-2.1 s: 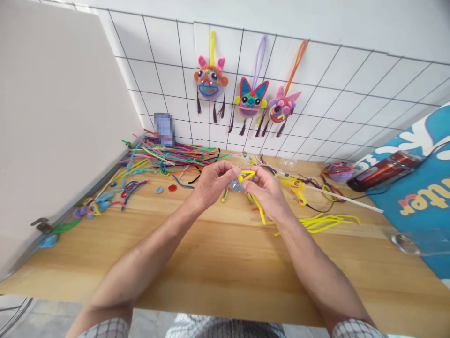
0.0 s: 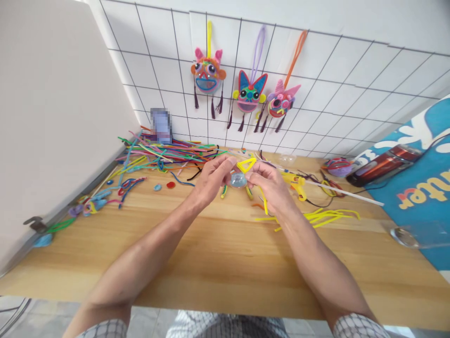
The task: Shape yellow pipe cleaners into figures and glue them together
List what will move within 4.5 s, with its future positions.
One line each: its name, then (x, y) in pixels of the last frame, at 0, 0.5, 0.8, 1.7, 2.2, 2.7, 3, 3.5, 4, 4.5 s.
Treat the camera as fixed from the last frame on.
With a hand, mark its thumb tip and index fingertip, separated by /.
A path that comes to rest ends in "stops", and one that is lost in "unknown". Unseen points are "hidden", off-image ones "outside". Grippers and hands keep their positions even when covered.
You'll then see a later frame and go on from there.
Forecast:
yellow pipe cleaner: (247, 166) (246, 166) (248, 165) (243, 161) (246, 164) (248, 166) (253, 177) (245, 169) stops
left hand: (240, 160)/(236, 172) (242, 164)/(235, 174) (242, 163)/(237, 172) (249, 170)/(243, 173) (249, 170)/(240, 178) (251, 178)/(243, 182) (244, 173)/(241, 177) (248, 166)/(243, 172) (248, 165)/(243, 170) (243, 163)/(238, 174)
right hand: (242, 173)/(250, 180) (242, 173)/(250, 180) (244, 173)/(251, 179) (251, 164)/(254, 164) (250, 171)/(247, 172) (246, 171)/(245, 169) (246, 172)/(241, 173) (245, 176)/(237, 172) (248, 173)/(238, 171) (242, 175)/(250, 175)

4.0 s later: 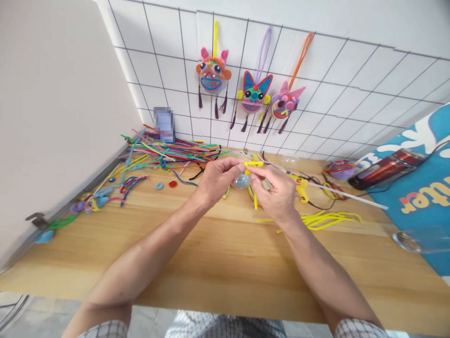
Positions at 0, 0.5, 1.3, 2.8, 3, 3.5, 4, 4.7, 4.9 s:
yellow pipe cleaner: (250, 166) (250, 168) (251, 169) (251, 166) (252, 167) (253, 167) (257, 179) (245, 208) (242, 211)
left hand: (254, 165)/(247, 171) (248, 163)/(243, 175) (248, 162)/(241, 175) (251, 166)/(242, 174) (248, 162)/(241, 175) (252, 167)/(243, 179) (248, 172)/(250, 172) (250, 214)/(243, 215) (247, 218)/(241, 219)
right hand: (253, 174)/(242, 171) (246, 176)/(255, 176) (243, 174)/(249, 180) (244, 174)/(248, 183) (246, 171)/(251, 181) (247, 172)/(251, 182) (257, 166)/(256, 181) (247, 211)/(244, 204) (244, 215)/(241, 210)

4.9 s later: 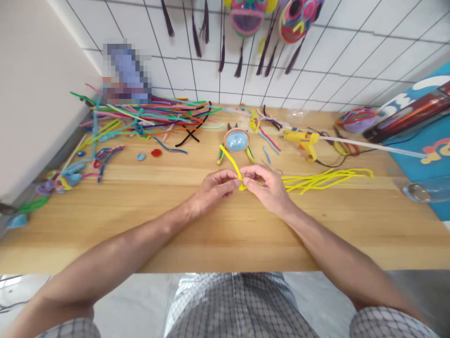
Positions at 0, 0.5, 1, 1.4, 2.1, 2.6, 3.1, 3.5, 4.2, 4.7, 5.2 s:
yellow pipe cleaner: (239, 176) (240, 177) (234, 184) (236, 183) (238, 178) (238, 178) (239, 179) (239, 178) stops
left hand: (245, 183)/(238, 184) (240, 186)/(235, 190) (234, 178)/(233, 182) (235, 181)/(234, 183) (236, 175)/(234, 178) (234, 172)/(231, 178) (239, 176)/(231, 186) (240, 176)/(232, 186) (234, 186)/(237, 178) (243, 185)/(237, 182) (243, 185)/(236, 185)
right hand: (242, 180)/(238, 175) (237, 184)/(237, 183) (241, 189)/(235, 182) (237, 187)/(235, 182) (240, 183)/(232, 181) (237, 180)/(244, 184) (233, 186)/(244, 190) (234, 184)/(243, 189) (240, 185)/(245, 188) (240, 180)/(242, 179) (242, 183)/(240, 179)

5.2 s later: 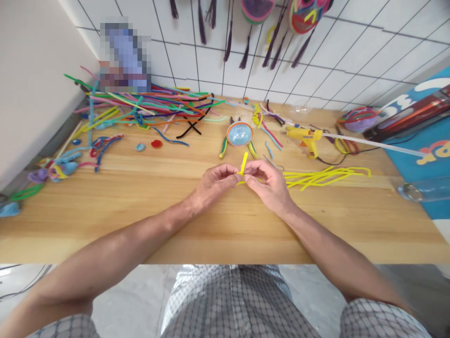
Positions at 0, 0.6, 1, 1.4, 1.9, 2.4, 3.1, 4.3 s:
yellow pipe cleaner: (243, 168) (238, 182) (241, 180) (240, 187) (242, 178) (245, 170) stops
left hand: (247, 178)/(239, 178) (241, 175)/(236, 176) (246, 177)/(239, 177) (248, 177)/(241, 177) (249, 178)/(241, 176) (245, 172)/(239, 169) (241, 169)/(236, 173) (241, 171)/(233, 180)
right hand: (245, 177)/(243, 172) (242, 176)/(236, 177) (243, 175)/(246, 178) (248, 177)/(248, 180) (246, 174)/(248, 175) (239, 176)/(246, 183) stops

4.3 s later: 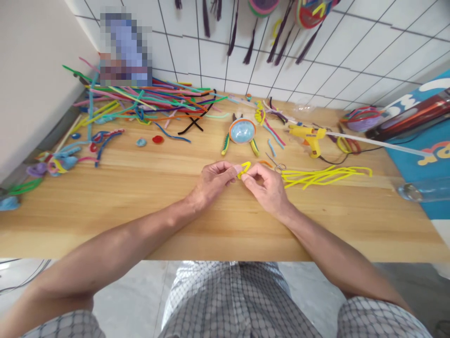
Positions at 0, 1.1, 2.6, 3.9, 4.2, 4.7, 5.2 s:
left hand: (244, 168)/(236, 177) (243, 168)/(240, 172) (250, 175)/(243, 175) (245, 167)/(241, 171) (243, 166)/(240, 169) (245, 167)/(243, 169) (248, 169)/(241, 173)
right hand: (244, 175)/(250, 183) (247, 175)/(249, 183) (247, 173)/(248, 172) (245, 178)/(239, 177) (249, 173)/(247, 182) (240, 173)/(248, 185) (240, 177)/(250, 186)

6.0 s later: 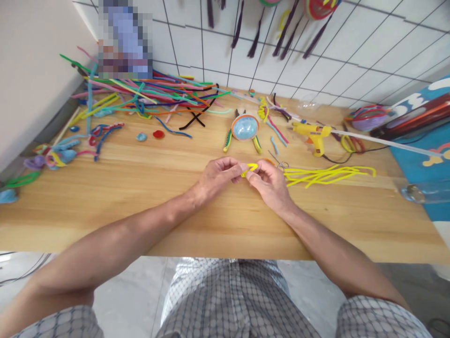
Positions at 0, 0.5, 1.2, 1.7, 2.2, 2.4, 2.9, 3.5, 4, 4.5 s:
right hand: (243, 174)/(255, 179) (244, 176)/(252, 179) (250, 170)/(251, 171) (248, 172)/(245, 167) (247, 171)/(250, 166) (247, 172)/(253, 177) (247, 173)/(254, 179) (247, 175)/(252, 178) (247, 171)/(253, 178) (247, 166)/(251, 171)

